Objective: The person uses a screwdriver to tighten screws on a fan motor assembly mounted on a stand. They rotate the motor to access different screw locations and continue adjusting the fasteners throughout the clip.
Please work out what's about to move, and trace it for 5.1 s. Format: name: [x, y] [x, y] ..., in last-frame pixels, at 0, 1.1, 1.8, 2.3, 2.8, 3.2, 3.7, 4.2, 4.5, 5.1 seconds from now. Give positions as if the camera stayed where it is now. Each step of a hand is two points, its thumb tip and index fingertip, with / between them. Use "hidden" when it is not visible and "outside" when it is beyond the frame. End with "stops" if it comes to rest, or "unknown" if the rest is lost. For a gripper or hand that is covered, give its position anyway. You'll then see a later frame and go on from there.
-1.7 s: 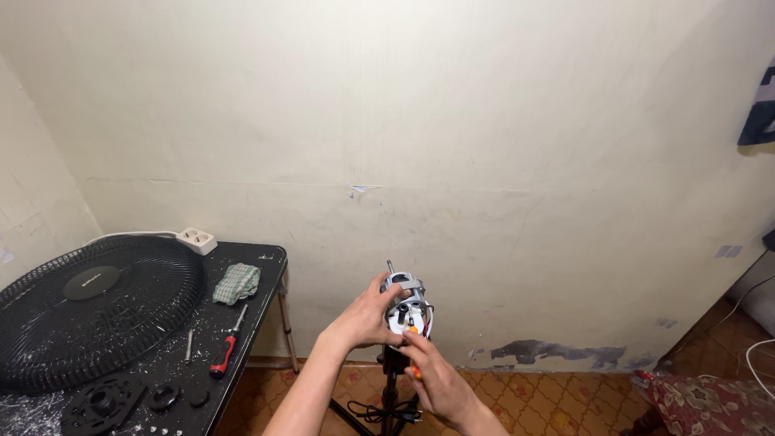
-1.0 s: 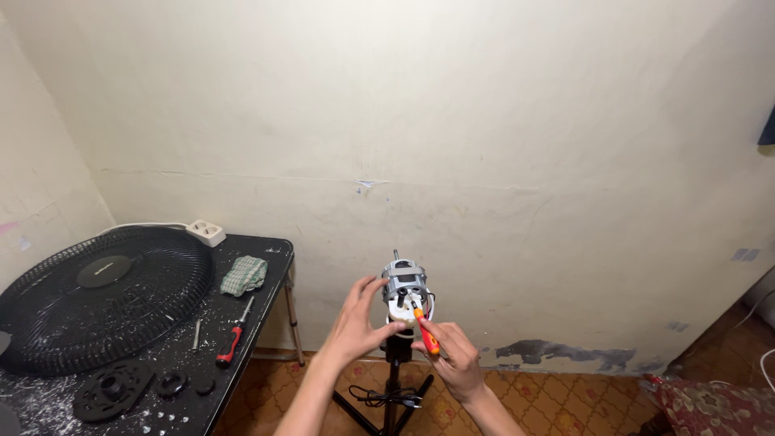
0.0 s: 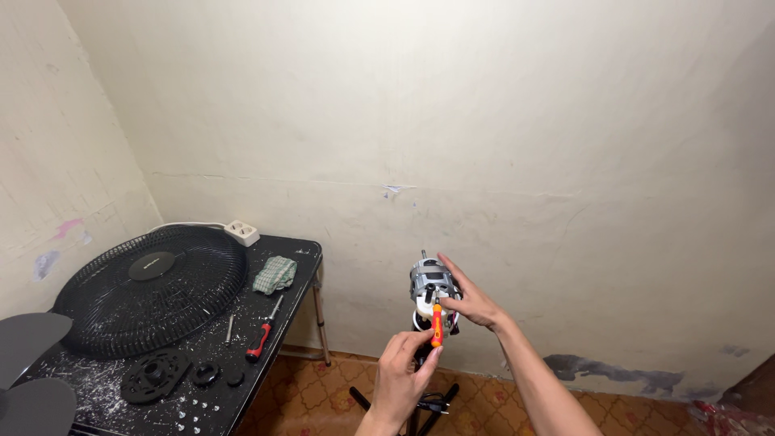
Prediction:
red and orange screwdriver: [437, 323] [411, 334] [390, 333] [405, 291] [395, 294] [405, 324] [402, 345] [399, 385] [402, 371] [401, 351]
silver fan motor on black stand: [431, 288] [425, 298] [429, 299] [433, 302] [434, 298] [435, 301] [434, 322] [432, 329] [428, 325] [435, 316]
left hand: [438, 350]/[431, 332] [415, 349]/[401, 347] [417, 354]/[392, 342] [435, 344]/[410, 278] [427, 343]/[404, 283] [435, 355]/[417, 318] [436, 375]/[419, 338] [446, 384]/[399, 369] [444, 378]/[408, 363] [425, 374]/[410, 346]
right hand: [444, 303]/[440, 254] [425, 308]/[433, 262] [428, 311]/[433, 264] [436, 322]/[438, 268] [436, 311]/[440, 267] [438, 312]/[441, 269] [442, 334]/[433, 283] [436, 347]/[435, 290] [431, 338]/[439, 288] [426, 322]/[460, 290]

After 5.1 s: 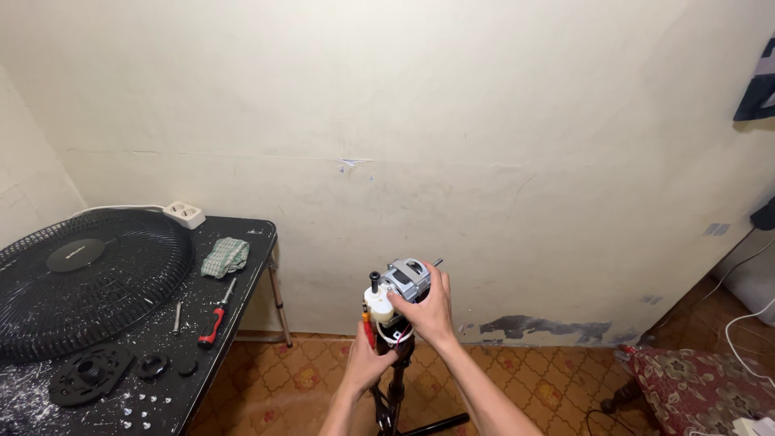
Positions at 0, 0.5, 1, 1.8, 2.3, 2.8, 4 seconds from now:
red and orange screwdriver: [367, 327] [343, 326] [357, 309] [368, 309] [372, 308] [369, 303] [367, 309]
left hand: [392, 347]/[376, 321] [340, 335]/[338, 326] [353, 319]/[353, 303] [367, 321]/[366, 303] [370, 321]/[370, 300] [361, 317]/[364, 298] [372, 306]/[365, 317]

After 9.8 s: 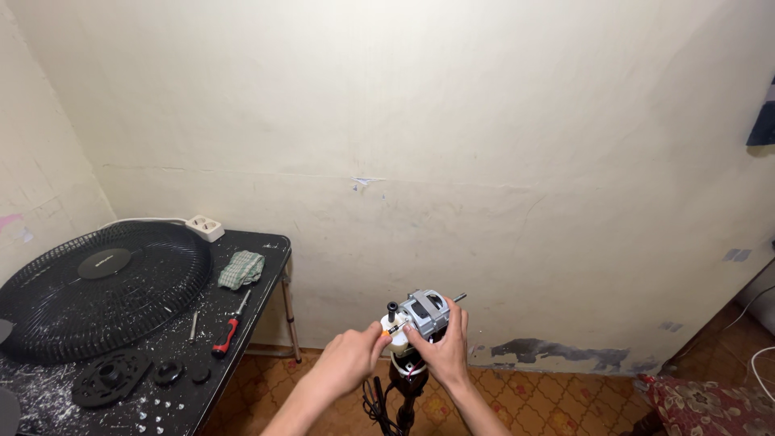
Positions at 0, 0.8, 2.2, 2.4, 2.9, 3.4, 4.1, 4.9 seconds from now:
red and orange screwdriver: [384, 335] [385, 335] [474, 339] [458, 342] [454, 316] [434, 298] [440, 379] [438, 362]
silver fan motor on black stand: [419, 319] [418, 318] [413, 316] [411, 321] [412, 311] [399, 315] [405, 320] [406, 327]
left hand: [387, 338]/[373, 341] [388, 333]/[380, 349] [386, 329]/[364, 297] [386, 355]/[371, 289] [413, 349]/[393, 290] [427, 343]/[373, 302] [418, 366]/[390, 281] [422, 367]/[412, 306]
right hand: [407, 328]/[440, 296] [407, 329]/[440, 294] [459, 338]/[457, 341] [426, 350]/[451, 328] [424, 329]/[432, 311] [415, 318]/[414, 305] [421, 373]/[419, 369] [421, 362]/[419, 373]

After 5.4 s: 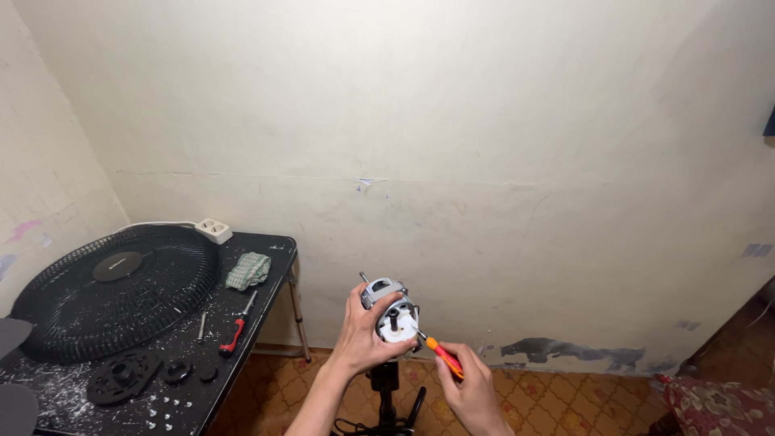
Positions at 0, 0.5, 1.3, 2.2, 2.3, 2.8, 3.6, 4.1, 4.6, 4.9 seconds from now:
red and orange screwdriver: [441, 352] [427, 336] [426, 330] [430, 323] [430, 323] [435, 326] [428, 348] [421, 360] stops
left hand: [413, 347]/[398, 293] [417, 343]/[403, 294] [419, 337]/[399, 293] [420, 328]/[392, 291] [421, 328]/[393, 290] [421, 341]/[395, 296] [413, 342]/[393, 296] [411, 352]/[395, 304] stops
right hand: [440, 361]/[445, 347] [426, 350]/[432, 332] [433, 347]/[433, 331] [440, 338]/[437, 318] [445, 339]/[437, 315] [442, 324]/[445, 325] [423, 349]/[421, 359] [423, 348]/[423, 360] [418, 355]/[415, 368] [418, 355]/[414, 363]

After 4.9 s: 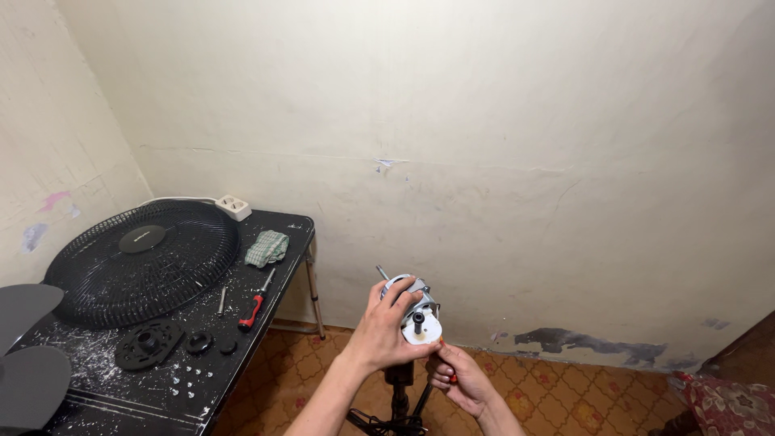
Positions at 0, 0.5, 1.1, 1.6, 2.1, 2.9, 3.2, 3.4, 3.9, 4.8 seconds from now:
red and orange screwdriver: [444, 355] [430, 344] [427, 356] [448, 357] [466, 340] [460, 335] [459, 335] [461, 334] [449, 332] [451, 326]
left hand: [434, 344]/[418, 294] [414, 363]/[396, 283] [422, 343]/[402, 290] [426, 347]/[407, 288] [437, 339]/[423, 291] stops
right hand: [440, 345]/[435, 353] [425, 342]/[422, 353] [421, 345]/[420, 356] [451, 349]/[442, 351] [469, 344]/[467, 333] [460, 335]/[455, 332] [460, 335]/[456, 334] [462, 334]/[457, 333] [453, 341]/[452, 320] [450, 329]/[457, 324]

